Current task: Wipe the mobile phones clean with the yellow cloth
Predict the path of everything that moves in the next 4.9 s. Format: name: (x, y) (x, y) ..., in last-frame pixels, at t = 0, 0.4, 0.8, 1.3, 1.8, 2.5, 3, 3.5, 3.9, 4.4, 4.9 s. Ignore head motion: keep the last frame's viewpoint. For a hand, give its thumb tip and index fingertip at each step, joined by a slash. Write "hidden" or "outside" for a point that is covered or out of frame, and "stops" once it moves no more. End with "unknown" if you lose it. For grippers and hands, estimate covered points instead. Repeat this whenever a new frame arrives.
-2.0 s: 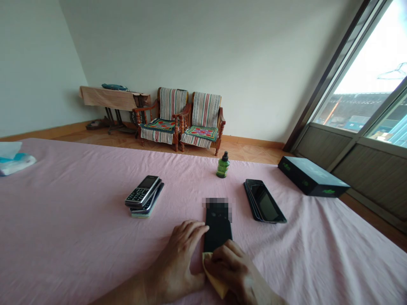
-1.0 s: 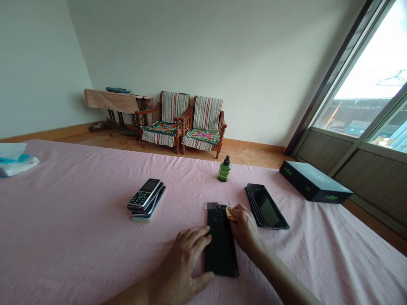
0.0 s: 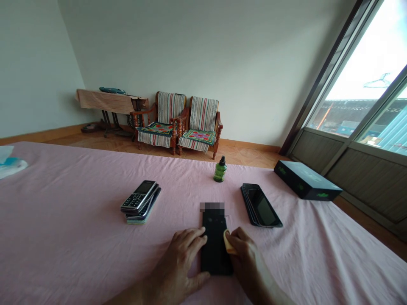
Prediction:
dark blue smartphone: (215, 239) (215, 239) (215, 239) (215, 239) (215, 239) (215, 239) (215, 239) (221, 245) (209, 235) (196, 223) (196, 219)
yellow cloth: (228, 242) (228, 247) (220, 207) (215, 207) (210, 206) (208, 228) (227, 257) (230, 232) (227, 227) (215, 232) (224, 214)
left hand: (203, 276)/(212, 241) (205, 275)/(212, 241) (205, 279)/(211, 240) (206, 281)/(211, 240) (206, 284)/(211, 241) (204, 277)/(208, 236) (202, 276)/(213, 238) (212, 283)/(220, 247) (201, 269)/(215, 239) (198, 245)/(204, 237) (193, 238)/(198, 235)
right hand: (235, 249)/(222, 248) (236, 253)/(223, 254) (225, 207)/(219, 213) (218, 205)/(211, 211) (214, 205)/(207, 209) (209, 225)/(201, 231) (226, 258)/(216, 262) (225, 234)/(220, 234) (219, 228)/(215, 226) (207, 232)/(204, 234) (217, 211)/(213, 211)

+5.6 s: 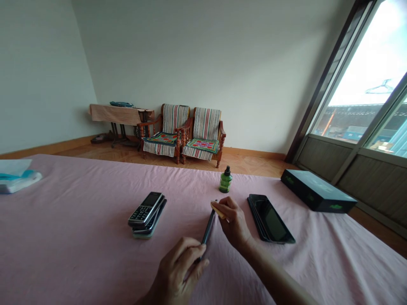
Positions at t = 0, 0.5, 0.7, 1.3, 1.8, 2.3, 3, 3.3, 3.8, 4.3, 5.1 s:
dark blue smartphone: (208, 230) (210, 228) (210, 228) (221, 230) (215, 222) (211, 242) (213, 247) (212, 256) (209, 274) (220, 248) (217, 225)
yellow cloth: (218, 211) (217, 219) (215, 212) (220, 214) (211, 247) (220, 223) (218, 202) (214, 229) (210, 229) (217, 214) (210, 252)
left hand: (201, 258)/(209, 252) (202, 259)/(208, 257) (202, 259)/(209, 256) (200, 271)/(216, 263) (199, 268)/(213, 258) (205, 268)/(217, 263) (203, 258)/(213, 252) (205, 258)/(214, 254) (207, 253)/(205, 254) (206, 252)/(210, 256) (202, 247)/(207, 253)
right hand: (219, 212)/(209, 205) (219, 220)/(207, 212) (218, 212)/(207, 208) (224, 216)/(212, 209) (216, 244)/(201, 232) (223, 225)/(214, 211) (221, 205)/(210, 200) (216, 229)/(206, 216) (215, 232)/(203, 222) (219, 217)/(208, 209) (213, 251)/(200, 233)

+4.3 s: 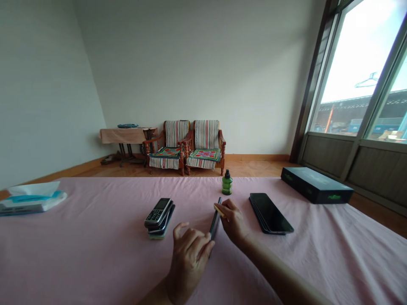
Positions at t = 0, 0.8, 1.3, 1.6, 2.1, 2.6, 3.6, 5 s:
yellow cloth: (219, 211) (214, 241) (213, 237) (213, 240) (216, 228) (219, 219) (221, 202) (238, 216)
left hand: (210, 238)/(214, 241) (207, 236)/(211, 240) (208, 237)/(210, 239) (206, 236)/(207, 228) (206, 236)/(207, 232) (206, 236)/(208, 236) (205, 236)/(209, 238) (195, 228)/(204, 214)
right hand: (221, 213)/(211, 207) (217, 241)/(205, 226) (216, 239)/(204, 225) (215, 239)/(202, 229) (216, 231)/(205, 226) (220, 218)/(209, 214) (223, 205)/(213, 203) (238, 211)/(236, 217)

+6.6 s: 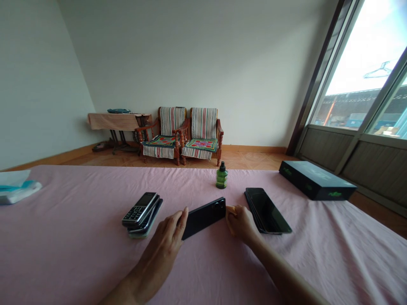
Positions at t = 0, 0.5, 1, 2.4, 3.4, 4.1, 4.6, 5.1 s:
yellow cloth: hidden (230, 218) (234, 216) (211, 226) (226, 205) (208, 232) (217, 199) (201, 257)
left hand: (183, 234)/(192, 212) (167, 237)/(194, 218) (187, 242)/(198, 230) (192, 241)/(200, 226) (189, 249)/(198, 246) (189, 254)/(197, 251) (188, 253)/(194, 252) (192, 255)/(195, 246)

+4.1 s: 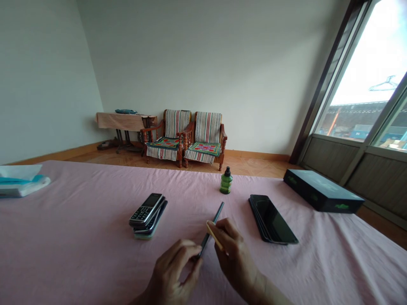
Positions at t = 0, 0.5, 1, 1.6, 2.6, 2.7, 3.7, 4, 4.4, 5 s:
yellow cloth: (215, 236) (223, 203) (208, 261) (219, 231) (218, 211) (213, 221) (235, 238) (234, 234) (220, 247) (220, 247)
left hand: (196, 257)/(204, 254) (195, 256)/(202, 256) (199, 258)/(202, 249) (198, 260)/(201, 245) (195, 256)/(201, 250) (195, 256)/(200, 247) (207, 233)/(214, 227) (206, 238)/(210, 235) stops
right hand: (217, 237)/(203, 228) (225, 206)/(217, 206) (208, 258)/(195, 253) (221, 232)/(209, 222) (220, 213)/(210, 208) (215, 225)/(203, 221) (233, 234)/(223, 221) (234, 234)/(225, 218) (223, 246)/(214, 226) (222, 251)/(212, 233)

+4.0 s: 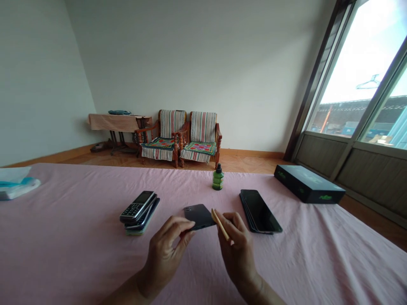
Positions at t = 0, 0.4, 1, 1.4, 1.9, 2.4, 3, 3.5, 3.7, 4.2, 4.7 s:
yellow cloth: (220, 225) (206, 237) (206, 238) (201, 237) (210, 239) (204, 243) (201, 237) (205, 242) (202, 246) (206, 244) (202, 243)
right hand: (220, 225)/(212, 211) (209, 237)/(201, 218) (208, 241)/(199, 225) (206, 243)/(195, 228) (210, 239)/(200, 229) (207, 244)/(196, 233) stops

